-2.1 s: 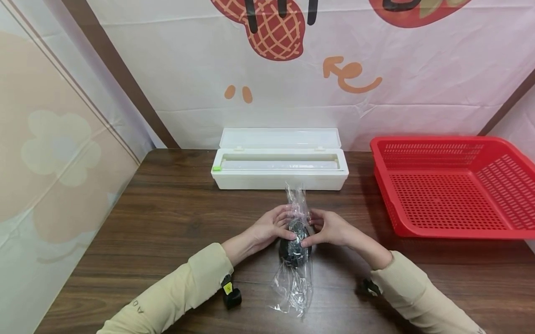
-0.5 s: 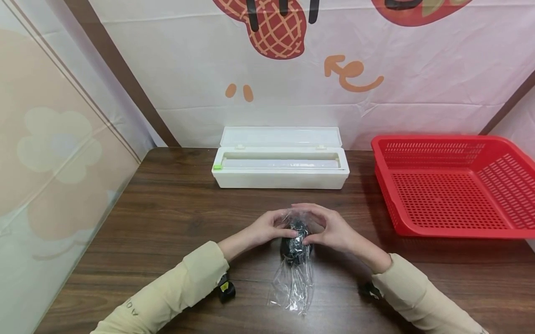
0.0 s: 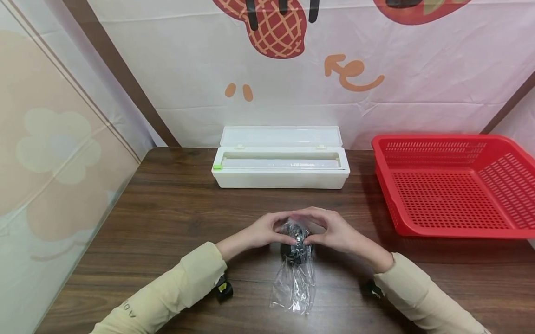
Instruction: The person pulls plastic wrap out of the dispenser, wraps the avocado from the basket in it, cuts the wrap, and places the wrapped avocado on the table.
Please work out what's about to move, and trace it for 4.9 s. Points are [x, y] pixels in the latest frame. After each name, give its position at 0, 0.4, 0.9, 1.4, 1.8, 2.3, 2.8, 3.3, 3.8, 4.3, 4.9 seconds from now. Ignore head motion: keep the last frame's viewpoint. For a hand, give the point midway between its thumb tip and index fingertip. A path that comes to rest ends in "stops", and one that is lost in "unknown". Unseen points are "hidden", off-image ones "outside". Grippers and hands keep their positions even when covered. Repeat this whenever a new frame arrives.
left hand: [286, 227] [287, 227] [284, 226] [283, 224] [285, 224] [281, 223] [280, 227] [274, 233] [274, 235] stops
right hand: [287, 229] [287, 236] [284, 245] [285, 240] [287, 240] [291, 238] [292, 236] [287, 235] [283, 241] [286, 239] [289, 233]

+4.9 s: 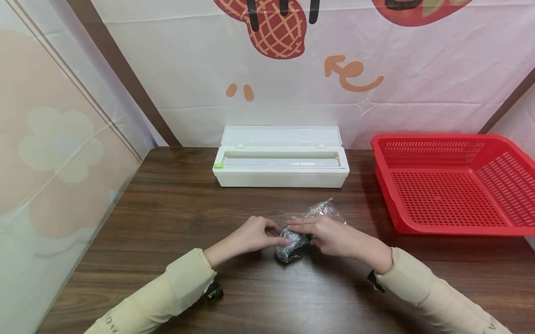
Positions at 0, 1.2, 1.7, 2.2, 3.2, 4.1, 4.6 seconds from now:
left hand: [275, 238] [278, 233] [278, 232] [281, 227] [282, 223] stops
right hand: [290, 232] [295, 215] [298, 227] [297, 226] [294, 218] stops

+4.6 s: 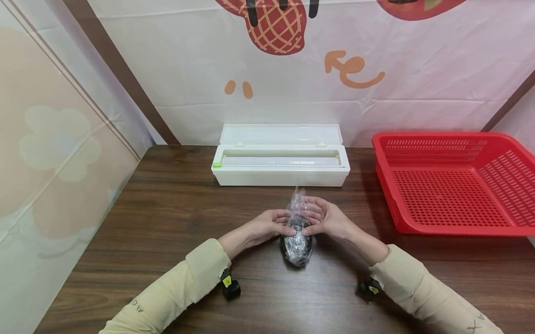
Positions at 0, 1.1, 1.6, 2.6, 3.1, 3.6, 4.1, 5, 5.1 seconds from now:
dark avocado in clear plastic wrap: [297, 244] [297, 244] [296, 245] [295, 245] [294, 247] [295, 246] [295, 241] [296, 225] [297, 222]
left hand: [284, 223] [286, 226] [285, 225] [282, 222] [282, 225] [284, 224] [282, 218] [280, 211] [278, 209]
right hand: [293, 215] [286, 224] [284, 230] [284, 244] [283, 245] [283, 243] [286, 236] [287, 222] [288, 218]

